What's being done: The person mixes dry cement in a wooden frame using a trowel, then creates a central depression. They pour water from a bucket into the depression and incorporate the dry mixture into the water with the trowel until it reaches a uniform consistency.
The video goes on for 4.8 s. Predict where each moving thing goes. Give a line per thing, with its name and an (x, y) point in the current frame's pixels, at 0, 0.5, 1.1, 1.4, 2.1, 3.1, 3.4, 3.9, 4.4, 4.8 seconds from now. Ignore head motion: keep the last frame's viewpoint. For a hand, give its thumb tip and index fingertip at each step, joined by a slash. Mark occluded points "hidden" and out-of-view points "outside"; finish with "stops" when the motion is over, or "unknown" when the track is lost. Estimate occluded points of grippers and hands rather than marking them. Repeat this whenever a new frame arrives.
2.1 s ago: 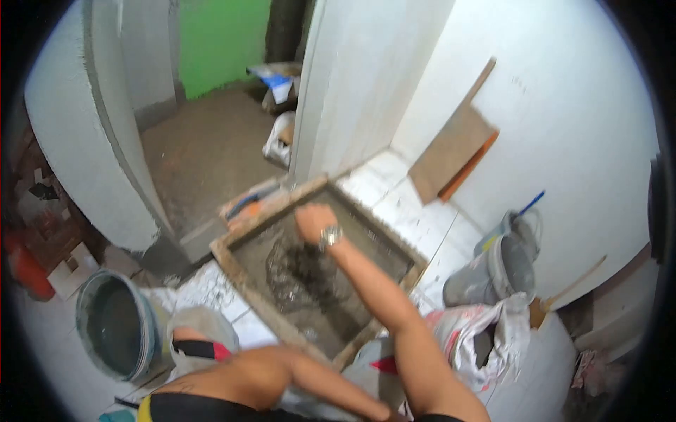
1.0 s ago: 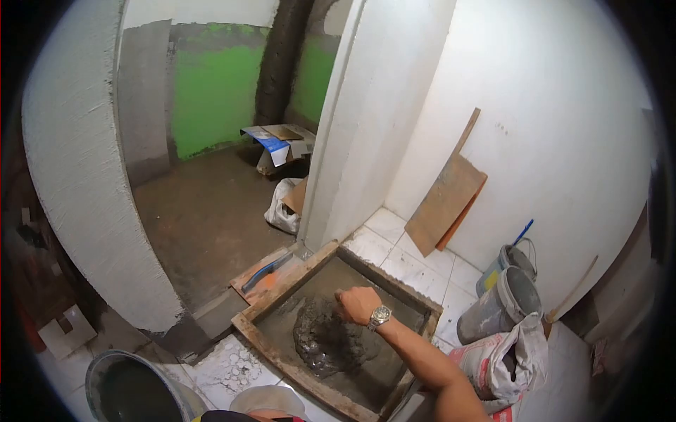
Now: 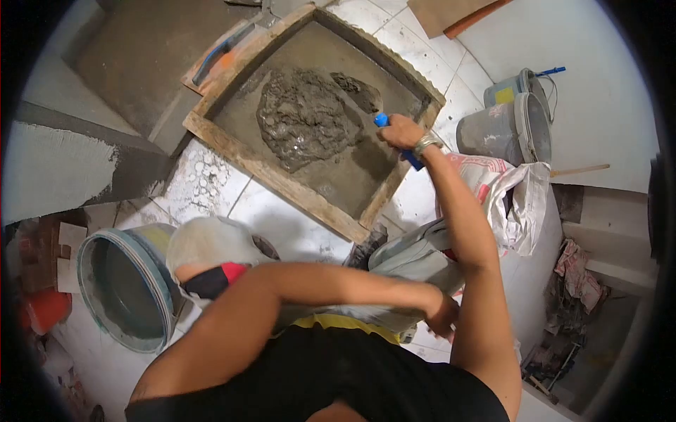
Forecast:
blue-handled trowel: (373, 111) (339, 161) (322, 104) (325, 123) (381, 117) (321, 136) (329, 116) (341, 119) (330, 119) (310, 130)
left hand: (442, 339)/(448, 339) (340, 294)/(341, 288) (340, 264)/(349, 252) (339, 254)/(339, 249) (345, 242)/(345, 238) (345, 256)/(346, 249) (341, 250)/(343, 243) (343, 238)/(345, 232) stops
right hand: (381, 132)/(388, 133) (330, 164)/(334, 170) (323, 126)/(334, 117) (327, 147)/(340, 139) (373, 137)/(382, 137) (315, 136)/(319, 142) (331, 134)/(339, 135) (349, 123)/(367, 138) (336, 123)/(358, 136) (317, 138)/(342, 144)

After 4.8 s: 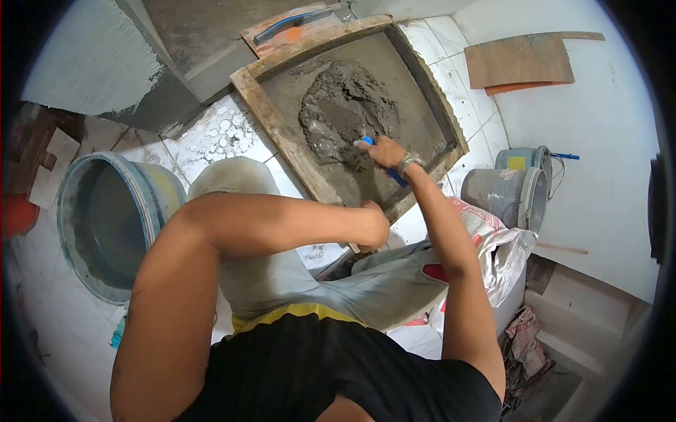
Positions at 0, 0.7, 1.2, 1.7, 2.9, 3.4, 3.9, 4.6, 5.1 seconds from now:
blue-handled trowel: (357, 135) (358, 198) (359, 148) (395, 171) (379, 174) (395, 175) (403, 133) (358, 145) (321, 119)
left hand: (357, 240)/(360, 235) (359, 258)/(364, 253) (347, 259)/(356, 250) (347, 257)/(354, 250) (349, 256)/(354, 250) (345, 254)/(351, 247) (349, 253)/(355, 246) (348, 256)/(355, 248) (351, 251)/(359, 244)
right hand: (363, 145)/(379, 159) (363, 210)/(375, 213) (358, 158)/(370, 163) (403, 185)/(416, 181) (386, 186)/(403, 192) (407, 187)/(409, 179) (405, 152)/(417, 142) (364, 142)/(370, 155) (329, 130)/(342, 133)

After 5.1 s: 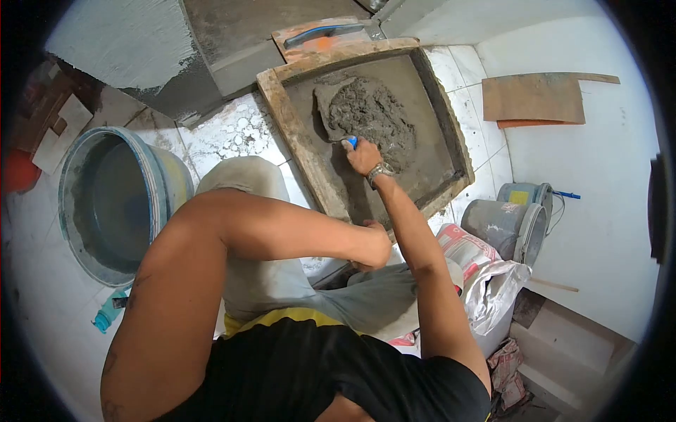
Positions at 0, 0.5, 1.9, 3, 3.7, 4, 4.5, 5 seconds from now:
blue-handled trowel: (339, 132) (370, 154) (351, 111) (384, 159) (378, 134) (379, 167) (357, 163) (372, 178)
left hand: (353, 265)/(361, 259) (352, 271)/(359, 262) (350, 275)/(356, 270) (341, 286)/(347, 280) (335, 281)/(337, 278) (342, 284)/(350, 277) (346, 274)/(348, 269) (342, 278)/(351, 269)
right hand: (346, 144)/(358, 149) (374, 159)/(371, 173) (346, 123)/(349, 134) (386, 150)/(376, 162) (381, 125)/(373, 132) (381, 171)/(381, 182) (363, 176)/(370, 167) (381, 190)/(392, 188)

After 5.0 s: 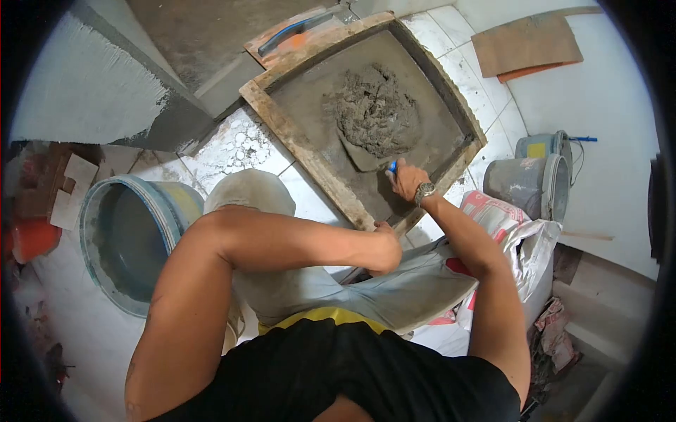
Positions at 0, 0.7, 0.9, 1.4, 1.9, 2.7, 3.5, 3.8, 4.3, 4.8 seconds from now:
blue-handled trowel: (378, 162) (390, 126) (398, 136) (351, 153) (373, 141) (410, 135) (421, 133) (402, 127) (410, 138) (432, 165)
left hand: (364, 270)/(372, 259) (366, 267)/(374, 257) (367, 262)/(371, 256) (372, 266)/(379, 257) (366, 264)/(372, 257) (364, 267)/(367, 262) (373, 252)/(372, 248) (376, 249)/(375, 244) (376, 253)/(375, 249) (375, 255)/(375, 247)
right hand: (389, 173)/(400, 168) (391, 126)/(391, 142) (398, 131)/(395, 146) (365, 164)/(378, 159) (371, 133)/(366, 147) (414, 137)/(412, 149) (418, 145)/(420, 154) (401, 148)/(409, 141) (400, 164)/(410, 162) (414, 161)/(410, 165)

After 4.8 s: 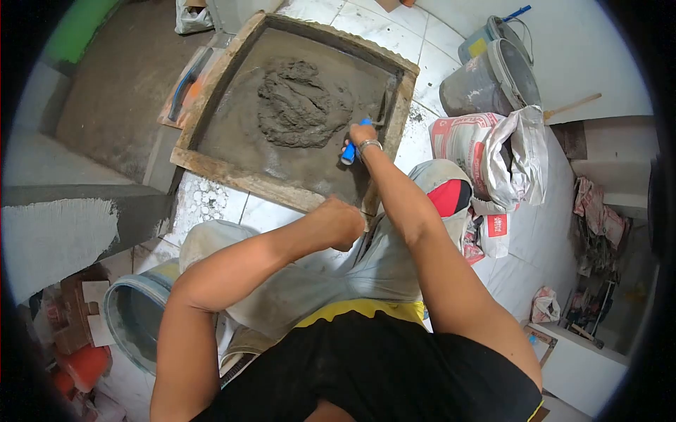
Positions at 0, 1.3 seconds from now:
blue-handled trowel: (370, 121) (312, 131)
left hand: (341, 239)/(339, 231) (344, 250)/(346, 244)
right hand: (350, 128)/(349, 134) (310, 153)/(324, 147)

